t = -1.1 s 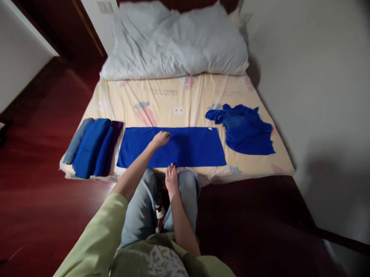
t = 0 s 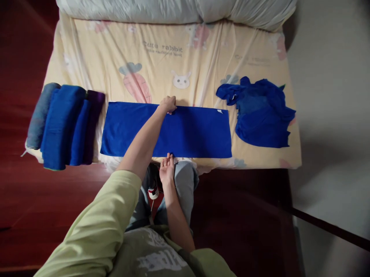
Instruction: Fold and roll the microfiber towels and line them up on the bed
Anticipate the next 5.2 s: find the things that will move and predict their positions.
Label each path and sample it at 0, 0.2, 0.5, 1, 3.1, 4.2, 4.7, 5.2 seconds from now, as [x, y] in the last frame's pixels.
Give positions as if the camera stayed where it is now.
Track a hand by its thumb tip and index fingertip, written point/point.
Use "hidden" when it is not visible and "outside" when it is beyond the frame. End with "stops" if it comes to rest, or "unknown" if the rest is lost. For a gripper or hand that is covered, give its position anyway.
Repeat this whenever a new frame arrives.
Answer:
blue microfiber towel: [169, 131] [170, 131] [170, 131] [169, 131] [110, 266] [136, 62] [152, 124] [153, 128]

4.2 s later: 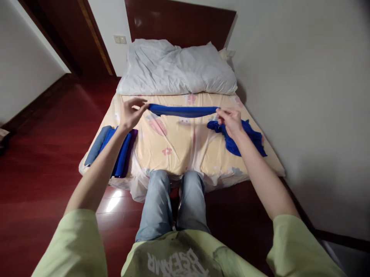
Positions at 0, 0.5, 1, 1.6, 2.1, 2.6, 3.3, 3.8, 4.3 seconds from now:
blue microfiber towel: [183, 112] [173, 144] [173, 147] [173, 150] [173, 150] [173, 152] [174, 151] [173, 149] [173, 147]
left hand: [150, 106]/[148, 104] [157, 161]/[154, 160] [153, 165]/[152, 166] [155, 164]/[153, 167] [158, 144]/[156, 146] [159, 131]/[158, 132] [159, 129]/[157, 131] [160, 128]/[158, 132] [159, 128]/[157, 129]
right hand: [215, 109]/[216, 114] [189, 160]/[193, 164] [192, 165]/[194, 167] [191, 165]/[193, 169] unknown

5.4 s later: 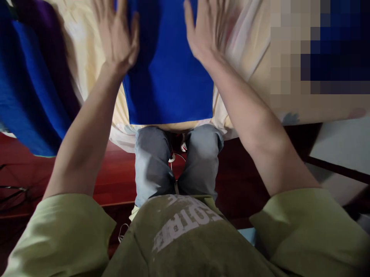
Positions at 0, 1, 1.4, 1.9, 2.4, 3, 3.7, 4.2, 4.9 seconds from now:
blue microfiber towel: [166, 58] [166, 63] [162, 75] [162, 75] [162, 77] [161, 77] [159, 76] [161, 76] [163, 74]
right hand: [196, 32]/[188, 41] [193, 100]/[196, 77] [188, 105]/[192, 84] [202, 128]/[197, 116] [201, 126]/[205, 110] [200, 124]/[204, 108] [201, 122]/[193, 116] [208, 114]/[197, 101] [204, 103]/[199, 98]

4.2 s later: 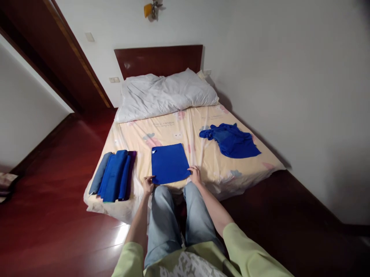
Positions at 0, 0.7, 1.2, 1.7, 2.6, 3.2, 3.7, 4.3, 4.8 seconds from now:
left hand: [152, 182]/[154, 176] [156, 176]/[157, 174] [154, 176]/[155, 174] [154, 174]/[154, 177] [155, 178]/[154, 182] [160, 180]/[158, 175] [165, 184]/[162, 174] [164, 182]/[160, 171] [158, 179]/[159, 170]
right hand: [193, 174]/[186, 170] [189, 170]/[186, 169] [192, 169]/[189, 167] [190, 166]/[191, 169] [193, 170]/[193, 173] [190, 173]/[188, 168] [185, 179]/[183, 169] [185, 176]/[184, 167] [189, 174]/[184, 167]

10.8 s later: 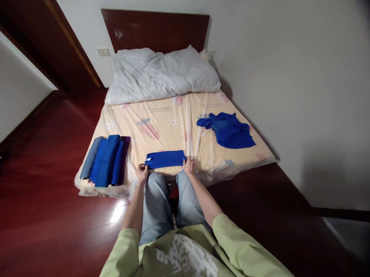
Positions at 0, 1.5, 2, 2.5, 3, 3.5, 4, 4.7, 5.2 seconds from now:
blue microfiber towel: [165, 159] [166, 159] [166, 160] [164, 158] [165, 156] [165, 155] [166, 156] [137, 160] [128, 161]
left hand: [146, 165]/[145, 165] [151, 169]/[152, 159] [147, 171]/[151, 162] [147, 163]/[146, 161] [147, 157]/[146, 158] [147, 156]/[146, 156] [151, 161]/[154, 158] [134, 181]/[139, 176] [131, 182]/[132, 174]
right hand: [184, 160]/[186, 159] [182, 166]/[178, 158] [183, 164]/[179, 160] [182, 159]/[183, 153] [183, 155]/[184, 153] [184, 154]/[185, 152] [180, 160]/[178, 155] [145, 143]/[141, 145] [143, 152]/[136, 147]

